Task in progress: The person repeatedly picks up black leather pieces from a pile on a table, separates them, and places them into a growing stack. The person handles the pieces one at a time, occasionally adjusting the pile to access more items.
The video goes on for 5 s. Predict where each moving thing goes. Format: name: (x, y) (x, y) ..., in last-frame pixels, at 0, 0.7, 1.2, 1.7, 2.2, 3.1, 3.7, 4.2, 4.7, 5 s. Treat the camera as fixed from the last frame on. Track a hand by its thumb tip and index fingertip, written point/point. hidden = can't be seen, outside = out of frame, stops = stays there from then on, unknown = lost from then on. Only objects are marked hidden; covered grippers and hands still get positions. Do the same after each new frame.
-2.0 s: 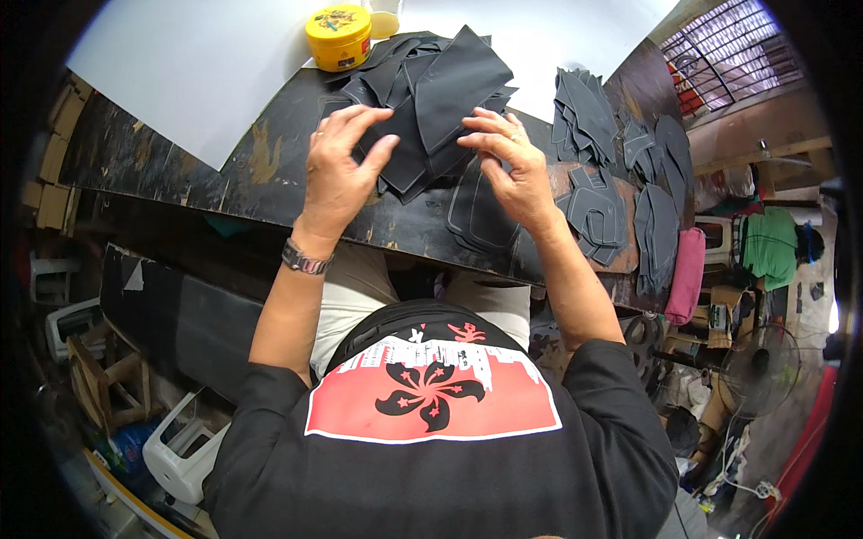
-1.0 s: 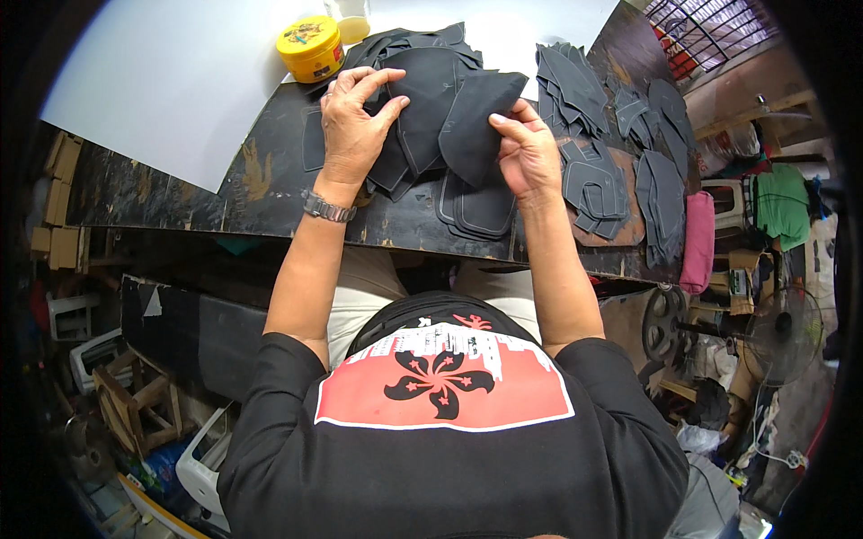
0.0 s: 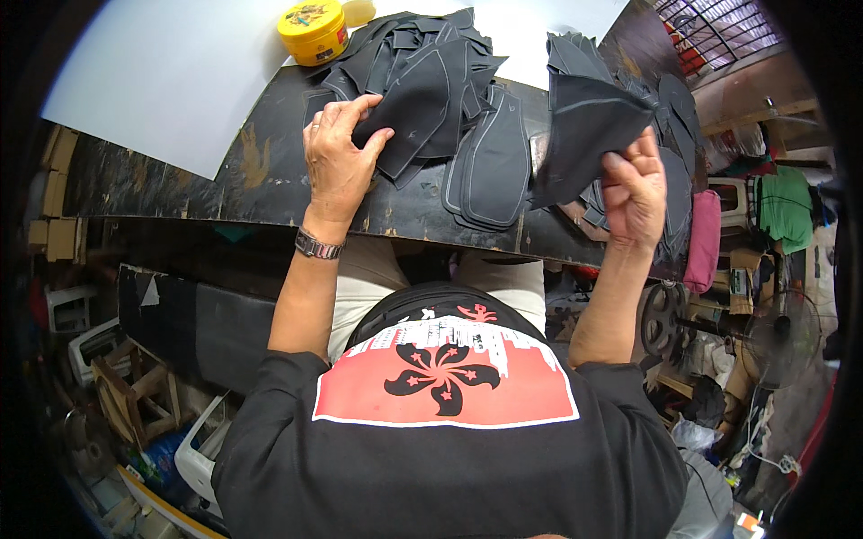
large black leather panel: (593, 137) (514, 175) (487, 199) (525, 182) (698, 219) hidden hidden hidden hidden hidden
large black leather panel: (580, 108) (488, 146) (461, 180) (494, 169) (692, 214) hidden hidden hidden hidden hidden
large black leather panel: (418, 102) (432, 99) (456, 124) (511, 138) (695, 209) (666, 195) stops
small black leather strip: hidden hidden hidden hidden (459, 71) (456, 60) (614, 75) hidden hidden hidden
U-shaped black leather piece: hidden hidden hidden hidden (433, 119) (433, 119) (433, 119) (433, 119) (436, 144) (579, 149)
left hand: (385, 135)/(377, 102) (418, 143)/(410, 112) (423, 138)/(420, 120) (451, 178)/(451, 161) (393, 155)/(396, 145) (394, 159)/(391, 131) (394, 162)/(391, 147) stops
right hand: (606, 157)/(624, 110) (541, 168)/(547, 135) (511, 186)/(516, 163) (529, 162)/(533, 142) (711, 195)/(719, 183) (460, 82)/(483, 69) (617, 69)/(620, 67) (486, 98)/(491, 83) (450, 126)/(461, 111) (617, 129)/(615, 120)

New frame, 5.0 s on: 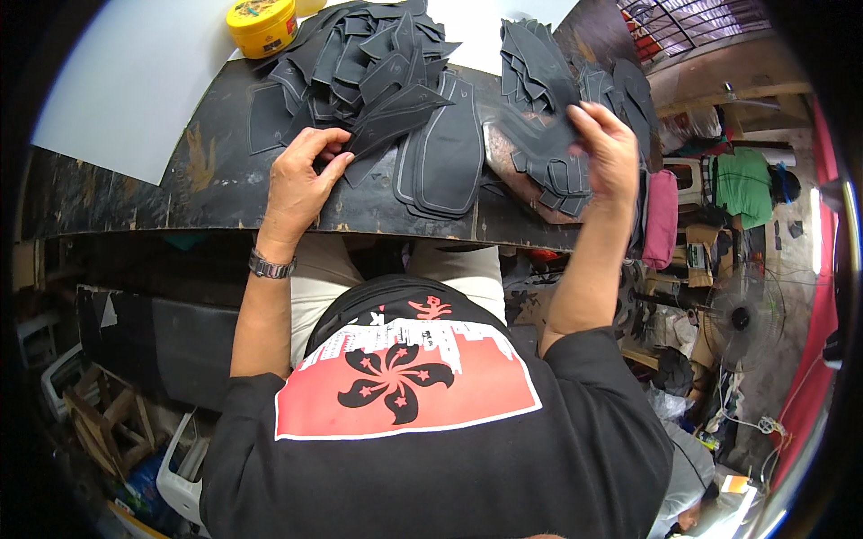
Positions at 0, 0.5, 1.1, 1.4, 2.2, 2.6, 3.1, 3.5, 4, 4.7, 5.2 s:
U-shaped black leather piece: (537, 132) (551, 157) stops
curved black leather strip: (401, 115) (388, 120) (496, 81) (570, 135) (628, 82) hidden hidden hidden hidden hidden hidden
curved black leather strip: hidden hidden (399, 119) (399, 119) (399, 119) (399, 119) (398, 134) (402, 116) (530, 53) hidden hidden
right hand: (573, 112)/(571, 104) (417, 128)/(412, 96) (520, 98)/(519, 82) (592, 139)/(590, 130) (609, 91)/(622, 82) (423, 125)/(413, 86) (416, 131)/(427, 113) (415, 100)/(426, 86) (562, 72)/(569, 58) (514, 81)/(513, 64) (409, 109)/(428, 99)

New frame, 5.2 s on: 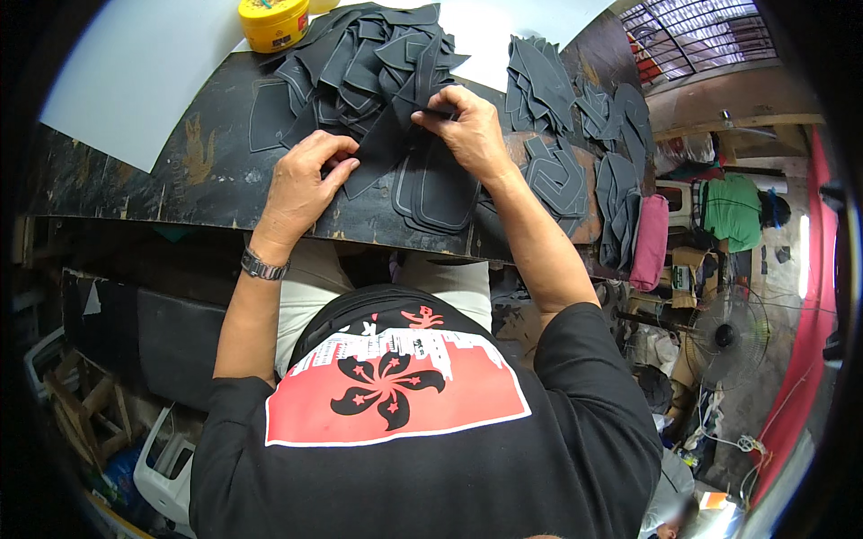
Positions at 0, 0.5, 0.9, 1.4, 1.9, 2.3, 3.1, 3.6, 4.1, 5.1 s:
U-shaped black leather piece: (415, 105) (553, 175) (559, 182) stops
curved black leather strip: (427, 65) (427, 65) (427, 65) (473, 79) (629, 113) hidden hidden hidden hidden hidden
leaf-shaped black leather piece: (380, 147) (380, 147) (380, 147) (380, 147) (380, 147) (380, 147) (392, 134) (547, 136) (543, 161) (534, 69)
right hand: (413, 119)/(433, 110) (565, 180)/(579, 155) (431, 111)/(451, 79) (470, 98)/(473, 84) (611, 120)/(613, 116) (531, 103)/(533, 90) (419, 145)/(418, 145) (569, 139)/(570, 132) (556, 149)/(559, 145) (508, 95)/(528, 64)

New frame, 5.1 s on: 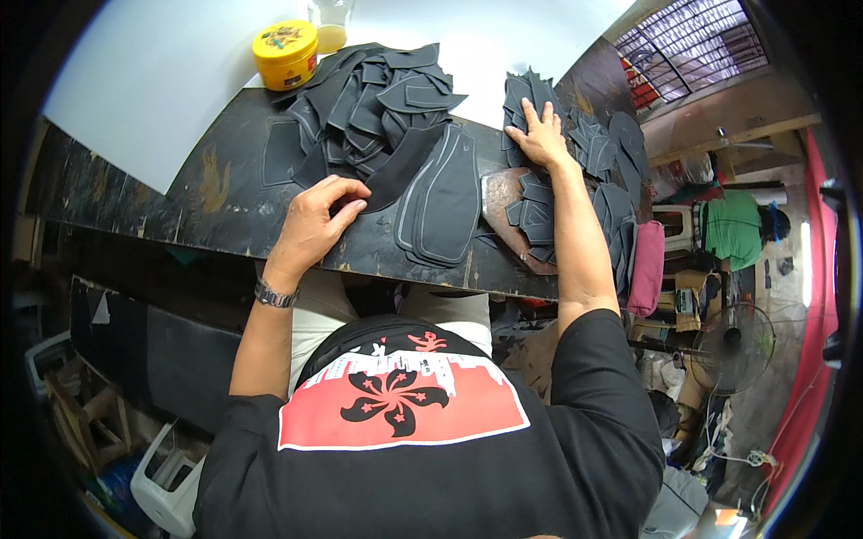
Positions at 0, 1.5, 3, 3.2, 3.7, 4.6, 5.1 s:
small black leather piece: hidden hidden (435, 120) (439, 113) (550, 103) hidden hidden
large black leather panel: hidden hidden (393, 157) (394, 153) (402, 151) (399, 172) (398, 199)
left hand: (360, 204)/(362, 193) (364, 198)/(366, 188) (361, 192)/(359, 189) (355, 189)/(357, 189) (355, 190)/(354, 188) (360, 201)/(374, 176) (356, 206)/(371, 184)
right hand: (506, 131)/(524, 99) (411, 74)/(390, 59) (425, 109)/(437, 116) (422, 108)/(437, 101) (557, 107)/(558, 101) (420, 171)/(412, 139) (418, 194)/(408, 172)

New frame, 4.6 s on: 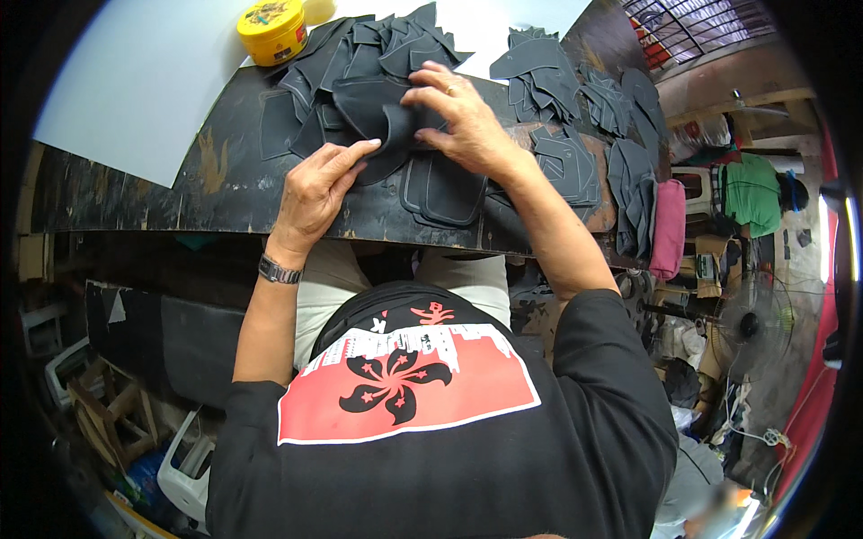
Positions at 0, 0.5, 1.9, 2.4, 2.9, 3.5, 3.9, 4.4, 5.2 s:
large black leather panel: (399, 132) (401, 160) (629, 185) (641, 185) (637, 186) (632, 186) (632, 186) hidden hidden
large black leather panel: (368, 106) (368, 106) (368, 106) (368, 106) (368, 106) (397, 126) (402, 140) (641, 160) (620, 167)
left hand: (362, 165)/(374, 138) (358, 171)/(371, 147) (355, 163)/(362, 147) stops
right hand: (424, 131)/(412, 98) (423, 154)/(410, 132) (646, 184)/(651, 179) (650, 173)/(659, 165) (530, 61)/(547, 45) (425, 119)/(430, 91) (427, 124)/(426, 106) (670, 161)/(677, 148) (602, 165)/(619, 141)

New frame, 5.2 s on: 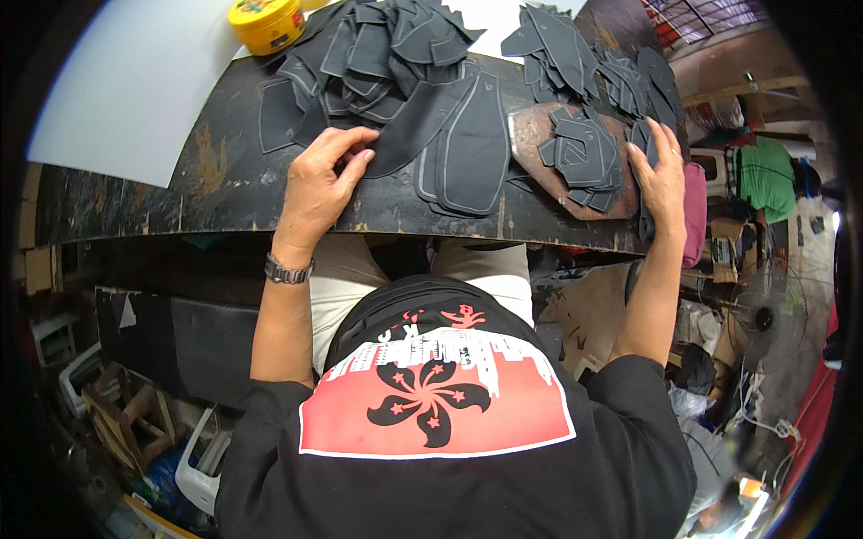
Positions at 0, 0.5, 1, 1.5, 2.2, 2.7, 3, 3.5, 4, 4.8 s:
long curved black leather piece: (415, 124) (395, 149) (567, 33) (561, 47) (561, 47) (561, 47) (561, 47) (561, 47) hidden hidden
large black leather panel: (643, 151) (655, 166) stops
small black leather piece: hidden hidden (452, 52) (452, 51) (638, 53) hidden hidden hidden hidden hidden
small black leather piece: hidden hidden hidden hidden hidden (463, 27) (461, 23) (618, 74) hidden hidden
bunch of black leather pieces: hidden hidden hidden hidden (431, 36) (431, 36) (431, 36) (431, 36) (431, 36) outside
left hand: (368, 154)/(371, 134) (351, 138)/(352, 119) (358, 144)/(359, 125) (359, 143)/(360, 128) (357, 145)/(359, 129) (360, 144)/(361, 132) (358, 140)/(359, 128) stops
right hand: (623, 148)/(640, 123) (421, 124)/(409, 103) (570, 30)/(572, 17) (469, 67)/(452, 29) (625, 57)/(626, 44) (557, 36)/(566, 16) (462, 27)/(460, 7) (622, 67)/(627, 64) (485, 40)/(475, 5) (503, 10)/outside

